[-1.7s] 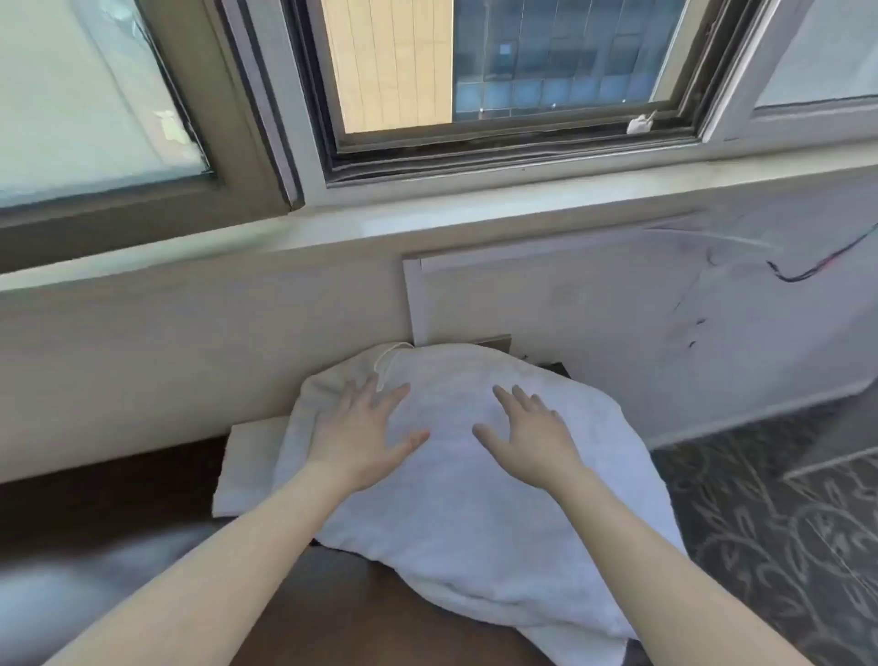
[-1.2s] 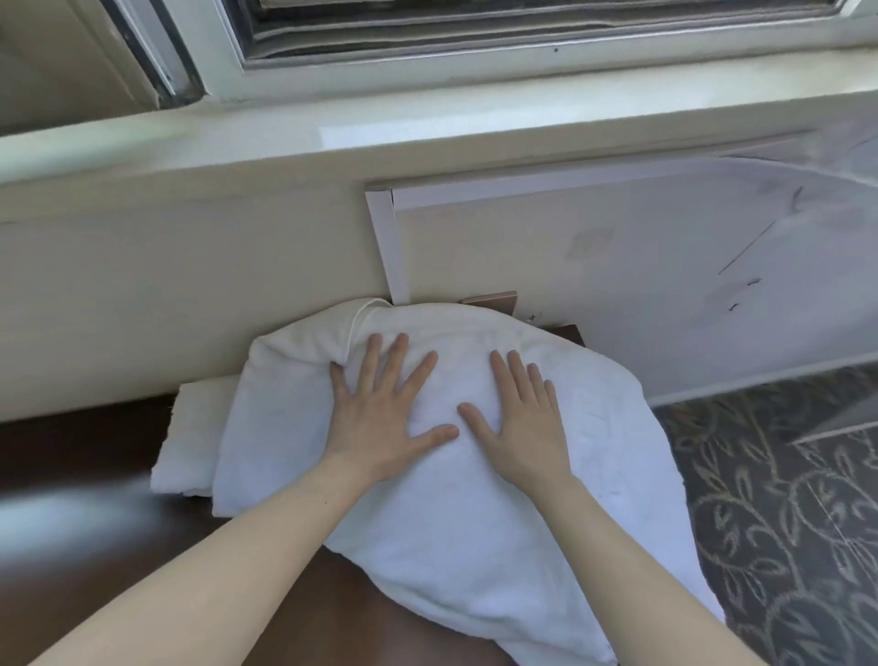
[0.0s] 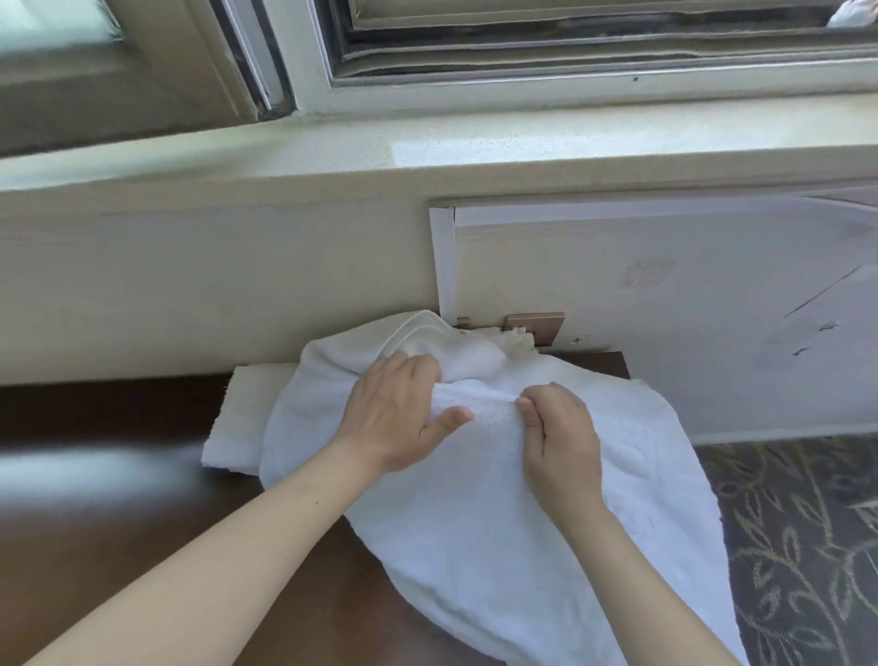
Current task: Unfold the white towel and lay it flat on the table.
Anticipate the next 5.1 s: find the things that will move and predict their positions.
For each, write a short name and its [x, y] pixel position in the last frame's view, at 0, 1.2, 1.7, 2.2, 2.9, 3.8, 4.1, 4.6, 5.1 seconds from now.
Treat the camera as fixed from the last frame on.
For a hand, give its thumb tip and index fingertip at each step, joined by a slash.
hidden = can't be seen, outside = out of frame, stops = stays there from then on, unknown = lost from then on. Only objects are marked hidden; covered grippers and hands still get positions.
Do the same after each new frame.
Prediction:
white towel: [501, 508] hidden outside outside outside outside outside outside outside

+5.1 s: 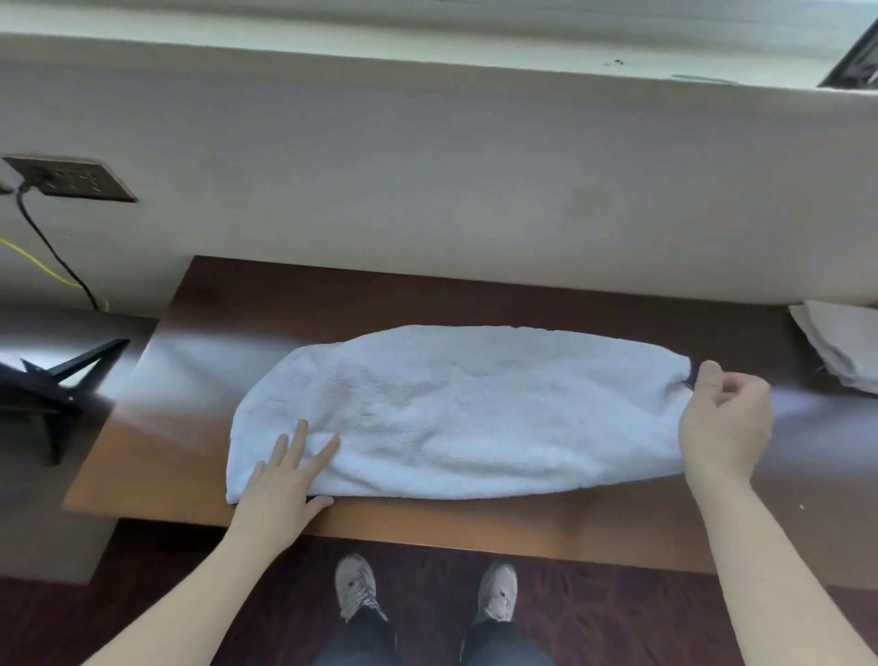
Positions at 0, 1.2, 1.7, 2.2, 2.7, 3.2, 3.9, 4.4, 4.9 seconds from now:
white towel: [464, 412] [430, 430] [432, 469] [431, 465] [423, 458] [425, 397] [446, 382] [454, 412] [450, 450]
left hand: [330, 504]/[333, 436] [271, 512]/[301, 486] [306, 470]/[301, 444] [359, 367]/[325, 376] [370, 364]/[326, 382] [302, 267]/[290, 283] [383, 399]/[355, 352] [376, 472]/[356, 412] [344, 566]/[339, 490]
right hand: [717, 365]/[712, 380] [510, 475]/[503, 478] [560, 477]/[536, 489] [557, 349]/[568, 373] [523, 336]/[539, 374] [599, 297]/[603, 334] [582, 380]/[607, 383] [561, 484]/[603, 470] [576, 570]/[611, 541]

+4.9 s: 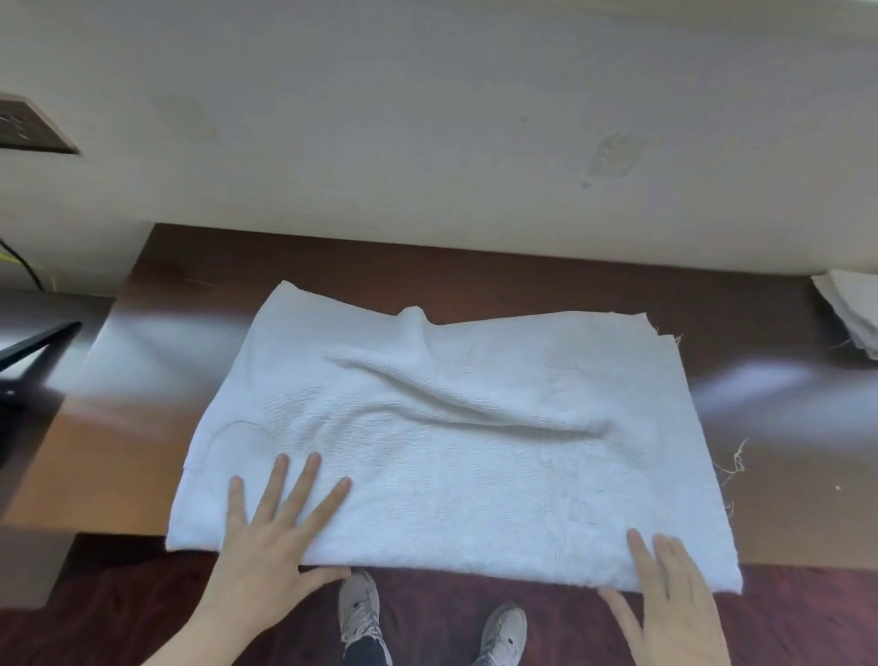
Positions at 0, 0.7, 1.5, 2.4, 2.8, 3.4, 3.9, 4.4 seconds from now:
white towel: [464, 439] [469, 430] [547, 140] [481, 390] [476, 376] [460, 367] [455, 362] [452, 356]
left hand: [349, 576]/[339, 489] [344, 515]/[324, 512] outside [395, 365]/[373, 313] [393, 347]/[376, 306] [306, 274]/[288, 297] [295, 283]/[276, 276] [277, 253]/[270, 262]
right hand: [612, 569]/[645, 533] [641, 523]/[630, 515] outside [578, 372]/[590, 333] [577, 355]/[599, 323] [649, 324]/[679, 328] [645, 310]/[653, 333] [641, 302]/[659, 325]

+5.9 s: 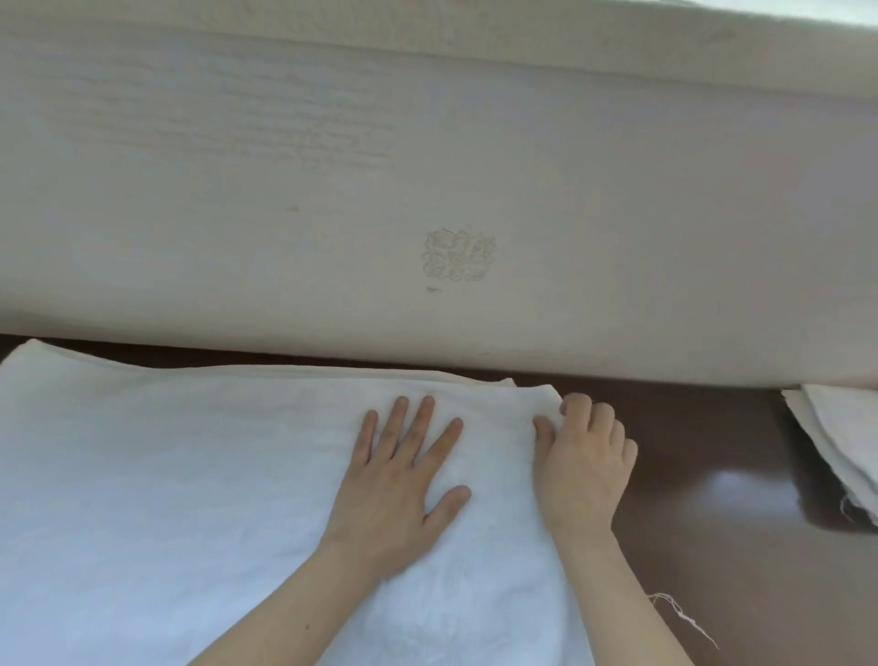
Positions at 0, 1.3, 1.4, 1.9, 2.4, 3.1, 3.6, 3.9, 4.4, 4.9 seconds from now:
white towel: [254, 529] [272, 518] [270, 519] [255, 556] [244, 600] [273, 612] [279, 615] [270, 615] [263, 631] [266, 622]
left hand: [463, 484]/[452, 422] [455, 454]/[443, 392] [462, 448]/[452, 386] [446, 449]/[442, 397] [448, 592]/[442, 509] [501, 640]/[493, 546] [502, 636]/[492, 544] [498, 635]/[488, 546] [501, 640]/[490, 546] [493, 620]/[484, 523]
right hand: [551, 423]/[569, 419] [500, 428]/[506, 388] [508, 430]/[520, 385] [510, 518]/[530, 464] outside/[589, 618] outside outside/[617, 638] outside/[633, 659] outside/[605, 656] outside

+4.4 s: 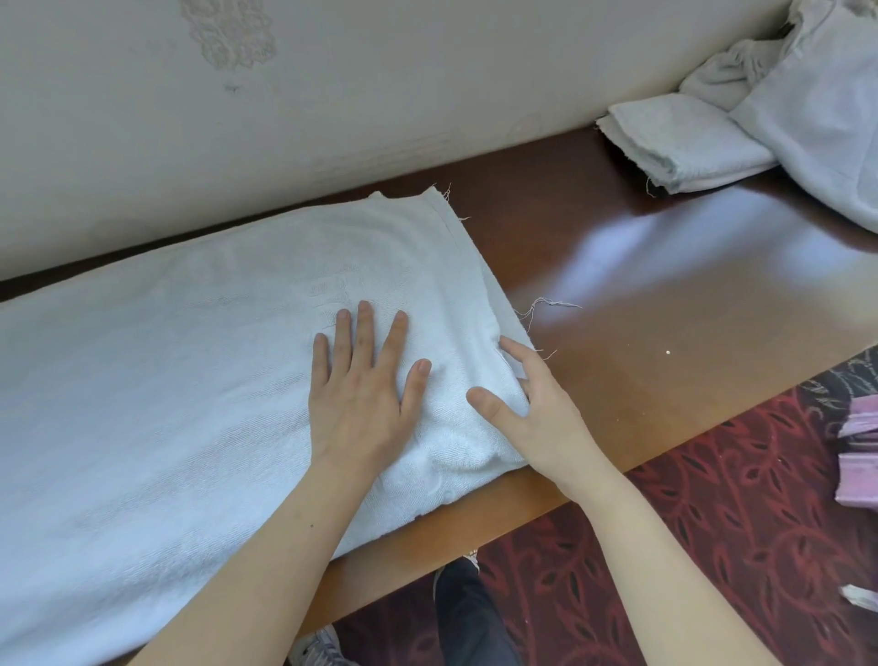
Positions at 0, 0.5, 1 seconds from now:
left hand: [419, 358]/[395, 313] [409, 350]/[382, 296] [398, 342]/[376, 285]
right hand: [468, 391]/[493, 332] [504, 376]/[526, 350] [438, 305]/[435, 278]

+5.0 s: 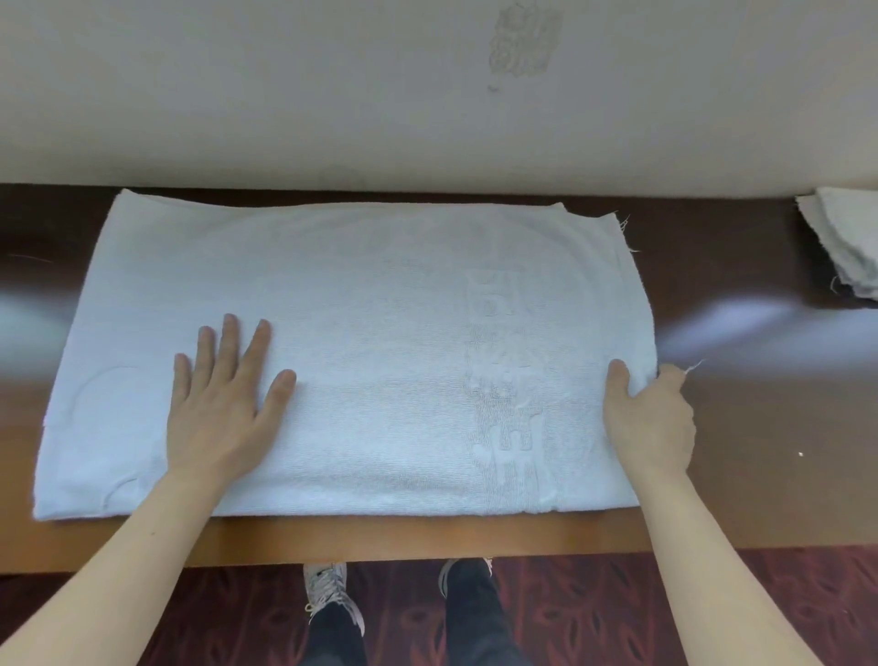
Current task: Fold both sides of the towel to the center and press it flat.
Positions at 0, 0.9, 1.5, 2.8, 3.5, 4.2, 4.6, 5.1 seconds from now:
white towel: [357, 357] [274, 357] [298, 357] [219, 365] [164, 366] [161, 363] [200, 367] [200, 370]
left hand: [282, 371]/[256, 322] [489, 267]/[470, 320] [534, 271]/[466, 285] [281, 234]/[248, 267] [104, 222]/[70, 257] [78, 199]/[73, 218] [109, 196]/[100, 214] [80, 191]/[70, 196]
right hand: [622, 365]/[653, 373] [433, 361]/[482, 385] [423, 419]/[470, 406] [77, 464]/[202, 412] outside/[26, 384] [154, 329]/[206, 275] [265, 332]/[317, 292] [290, 333]/[337, 291]

